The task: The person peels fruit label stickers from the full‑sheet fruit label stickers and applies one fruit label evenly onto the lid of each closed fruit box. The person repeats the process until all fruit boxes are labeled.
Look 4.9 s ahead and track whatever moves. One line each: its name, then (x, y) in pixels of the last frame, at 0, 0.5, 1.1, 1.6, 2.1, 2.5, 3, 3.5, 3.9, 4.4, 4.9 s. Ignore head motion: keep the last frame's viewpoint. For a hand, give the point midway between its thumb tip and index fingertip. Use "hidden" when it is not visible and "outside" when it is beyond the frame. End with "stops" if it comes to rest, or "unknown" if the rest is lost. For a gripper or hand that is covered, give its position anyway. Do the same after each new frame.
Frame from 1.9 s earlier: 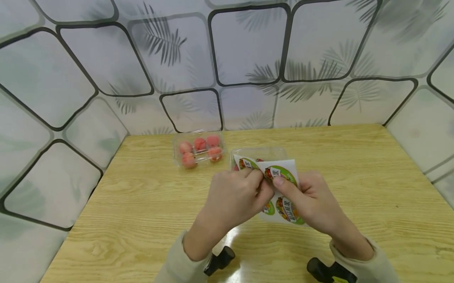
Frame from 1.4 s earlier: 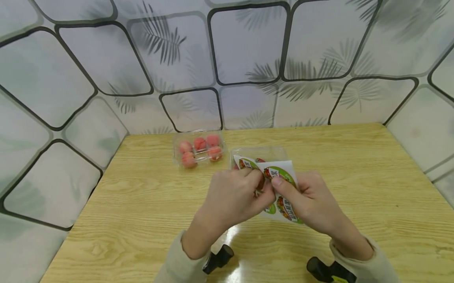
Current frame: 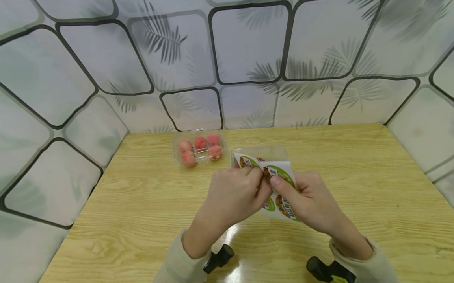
white sheet of fruit label stickers: (270, 187) (271, 187) (270, 187) (271, 185) (271, 188) (270, 185) (271, 188) (275, 186) (287, 184) (306, 171) (314, 165)
oval fruit label sticker: (249, 164) (249, 164) (249, 166) (251, 166) (251, 165) (251, 165) (251, 166) (251, 161) (256, 160) (246, 143) (249, 145)
left hand: (257, 185) (259, 185) (258, 185) (258, 186) (257, 186) (258, 185) (257, 188) (256, 181) (251, 177) (233, 157) (236, 156)
right hand: (269, 185) (269, 185) (270, 186) (271, 185) (270, 185) (270, 185) (270, 186) (273, 178) (283, 171) (310, 155) (320, 149)

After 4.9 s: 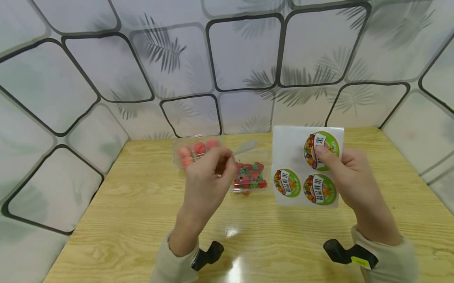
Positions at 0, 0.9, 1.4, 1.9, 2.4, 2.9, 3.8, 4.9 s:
white sheet of fruit label stickers: (306, 166) (303, 170) (302, 158) (303, 166) (314, 171) (316, 169) (314, 176) (316, 174)
oval fruit label sticker: (245, 148) (244, 146) (246, 148) (250, 147) (254, 149) (252, 150) (247, 152) (252, 150)
right hand: (312, 150) (309, 152) (318, 135) (318, 144) (331, 156) (337, 155) (321, 167) (313, 170)

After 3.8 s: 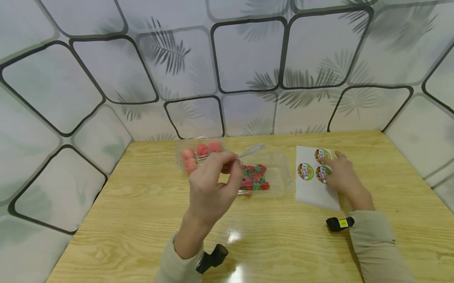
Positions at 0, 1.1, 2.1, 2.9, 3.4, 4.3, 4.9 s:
oval fruit label sticker: (252, 150) (257, 148) (261, 152) (255, 146) (251, 145) (263, 152) (268, 156)
left hand: (237, 161) (241, 158) (246, 161) (241, 158) (243, 158) (252, 165) (259, 168)
right hand: (324, 168) (316, 171) (295, 157) (292, 162) (289, 164) (282, 164) (282, 166)

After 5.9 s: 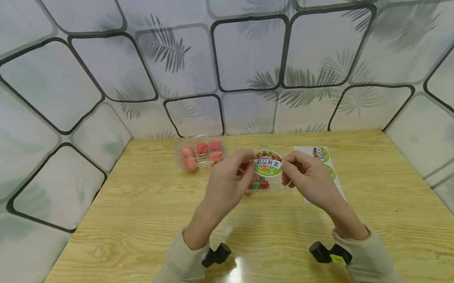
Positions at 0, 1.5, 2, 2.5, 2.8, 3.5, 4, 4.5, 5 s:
oval fruit label sticker: (267, 164) (257, 160) (265, 162) (259, 165) stops
right hand: (282, 167) (270, 162) (276, 163) (270, 166) (268, 167) stops

